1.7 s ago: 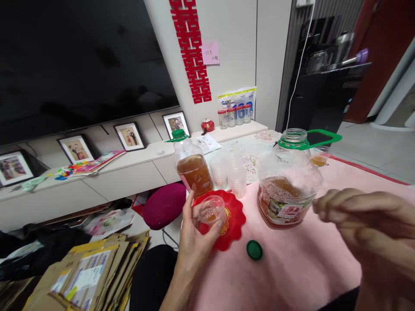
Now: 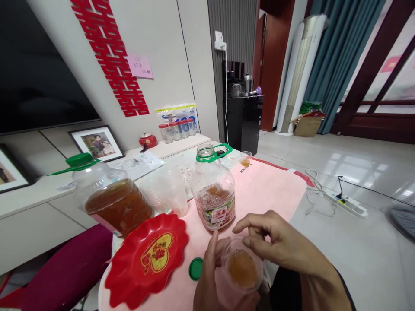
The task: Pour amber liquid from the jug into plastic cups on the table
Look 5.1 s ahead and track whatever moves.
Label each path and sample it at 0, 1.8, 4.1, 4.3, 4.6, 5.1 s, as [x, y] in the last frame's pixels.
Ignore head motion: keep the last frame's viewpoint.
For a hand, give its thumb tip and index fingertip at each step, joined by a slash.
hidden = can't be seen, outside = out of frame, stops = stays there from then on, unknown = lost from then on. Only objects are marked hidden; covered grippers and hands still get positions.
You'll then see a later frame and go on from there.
clear plastic cup of amber liquid: [241, 267] [238, 163] stops
right hand: [243, 242]/[232, 238] [242, 156]/[245, 156] [238, 166]/[242, 165] [240, 166]/[242, 165] [233, 187]/[231, 180] [230, 198]/[225, 195]

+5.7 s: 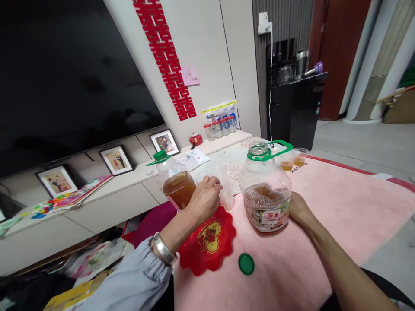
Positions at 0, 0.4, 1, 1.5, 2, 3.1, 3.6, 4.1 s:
empty clear plastic cup: hidden hidden hidden hidden [211, 180] [205, 224] [207, 224] [203, 221]
left hand: [215, 196]/[222, 192] [218, 198]/[220, 198] [217, 196]/[218, 196] [217, 194]/[219, 196] [216, 190]/[218, 191] [202, 225]/[198, 234] [203, 229]/[205, 227] [223, 241]/[227, 216]

